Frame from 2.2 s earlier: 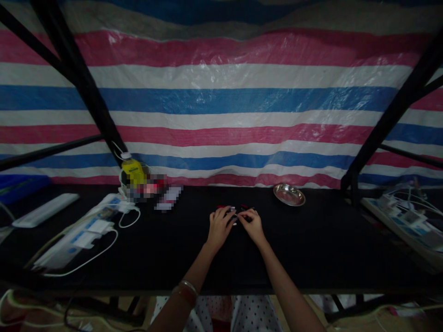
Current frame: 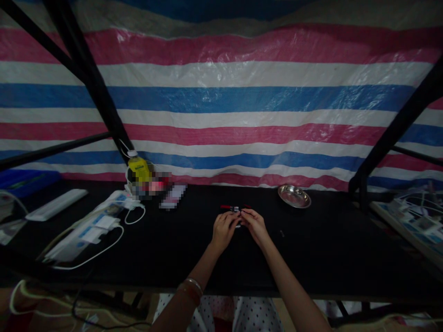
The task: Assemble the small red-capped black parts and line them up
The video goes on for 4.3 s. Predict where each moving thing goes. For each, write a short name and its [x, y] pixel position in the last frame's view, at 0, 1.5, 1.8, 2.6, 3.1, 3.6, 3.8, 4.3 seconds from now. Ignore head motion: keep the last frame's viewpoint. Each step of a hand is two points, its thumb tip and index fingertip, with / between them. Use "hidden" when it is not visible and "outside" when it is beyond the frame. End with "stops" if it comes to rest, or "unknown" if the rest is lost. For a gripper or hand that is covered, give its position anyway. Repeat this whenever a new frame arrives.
left hand: [238, 220]/[240, 217] [239, 220]/[239, 218] [239, 219]/[238, 219] [236, 219]/[236, 220] [215, 213]/[215, 207] [220, 214]/[221, 207] [224, 213]/[226, 206] [231, 215]/[235, 210]
right hand: [242, 213]/[242, 211] [242, 214]/[242, 210] [242, 213]/[242, 209] [237, 217]/[238, 211] [245, 212]/[245, 208] [244, 210]/[247, 207] [246, 209]/[249, 206] [250, 208]/[253, 204]

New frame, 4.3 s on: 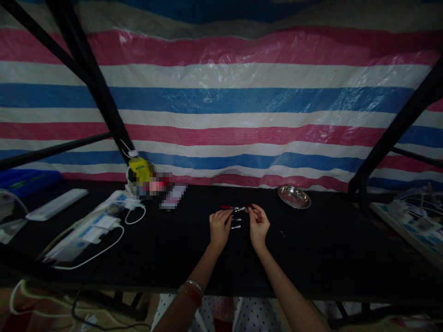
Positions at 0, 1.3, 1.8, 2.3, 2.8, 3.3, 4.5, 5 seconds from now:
left hand: [232, 216]/[235, 211] [234, 217]/[237, 212] [234, 216]/[237, 212] [228, 212]/[232, 217] [220, 209]/[223, 214] [219, 211]/[220, 214] stops
right hand: [251, 209]/[253, 205] [252, 210]/[254, 204] [249, 211]/[249, 206] [251, 210]/[252, 208] [245, 211]/[245, 212] [243, 214]/[243, 215] [273, 241]/[271, 232] [272, 238]/[273, 226]

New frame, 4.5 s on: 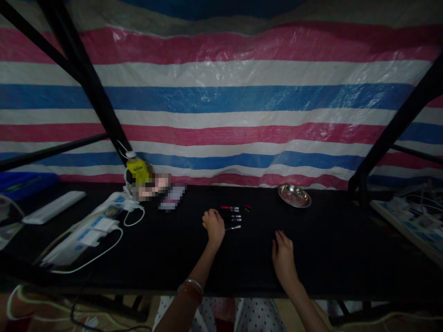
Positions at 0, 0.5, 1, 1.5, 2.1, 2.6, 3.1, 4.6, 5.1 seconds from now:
small black pen cap: hidden hidden [254, 220] [248, 210] [247, 211] [246, 211] [247, 212] hidden hidden
left hand: [216, 213]/[218, 213] [216, 213]/[218, 213] [220, 212]/[222, 212] [235, 217]/[236, 214] stops
right hand: [274, 240]/[272, 231] [273, 237]/[273, 225] [257, 222]/[251, 220] [253, 213]/[247, 209] [251, 211]/[245, 210] [250, 212]/[245, 211] [251, 213]/[246, 212] [240, 212]/[238, 210] [237, 214]/[236, 210]

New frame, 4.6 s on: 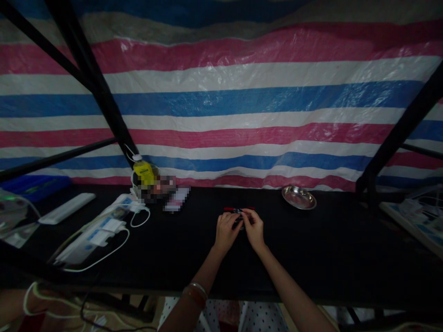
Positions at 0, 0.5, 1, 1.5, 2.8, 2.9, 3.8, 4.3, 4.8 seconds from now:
left hand: [241, 221]/[242, 216] [239, 219]/[240, 214] [233, 216]/[236, 211] [228, 214]/[232, 213] [231, 215]/[233, 207] [226, 214]/[227, 207] [221, 216]/[222, 209] stops

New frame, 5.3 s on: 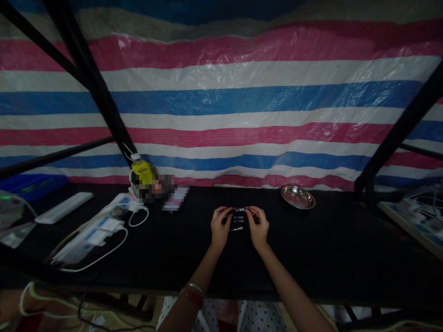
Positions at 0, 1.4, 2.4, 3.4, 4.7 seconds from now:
left hand: [230, 215]/[232, 208] [220, 208]/[223, 212] [222, 208]/[223, 211] [217, 209]/[219, 209] [229, 215]/[230, 208]

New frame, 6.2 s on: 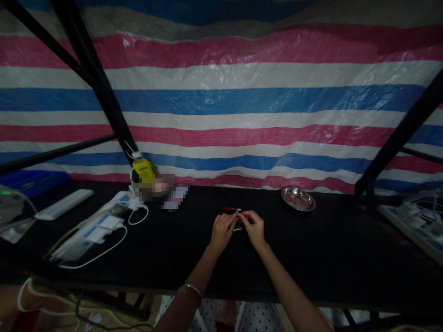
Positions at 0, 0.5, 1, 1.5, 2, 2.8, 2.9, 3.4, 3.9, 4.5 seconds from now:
red pen cap: hidden hidden hidden hidden hidden [249, 211] [250, 211] [244, 211] [241, 209] [237, 211]
left hand: [237, 220]/[240, 214] [236, 220]/[239, 216] [238, 221]/[241, 218] [234, 218]/[236, 214] [231, 218]/[236, 208] [222, 213]/[221, 205] [221, 212]/[219, 205] [225, 212]/[223, 205] [223, 212]/[224, 206] [218, 212]/[219, 207]
right hand: [240, 215]/[240, 217] [241, 214]/[240, 216] [240, 214]/[244, 214] [239, 216]/[238, 215] [239, 218]/[236, 216] [248, 212]/[247, 211] [249, 212]/[247, 211] [243, 212]/[240, 214] stops

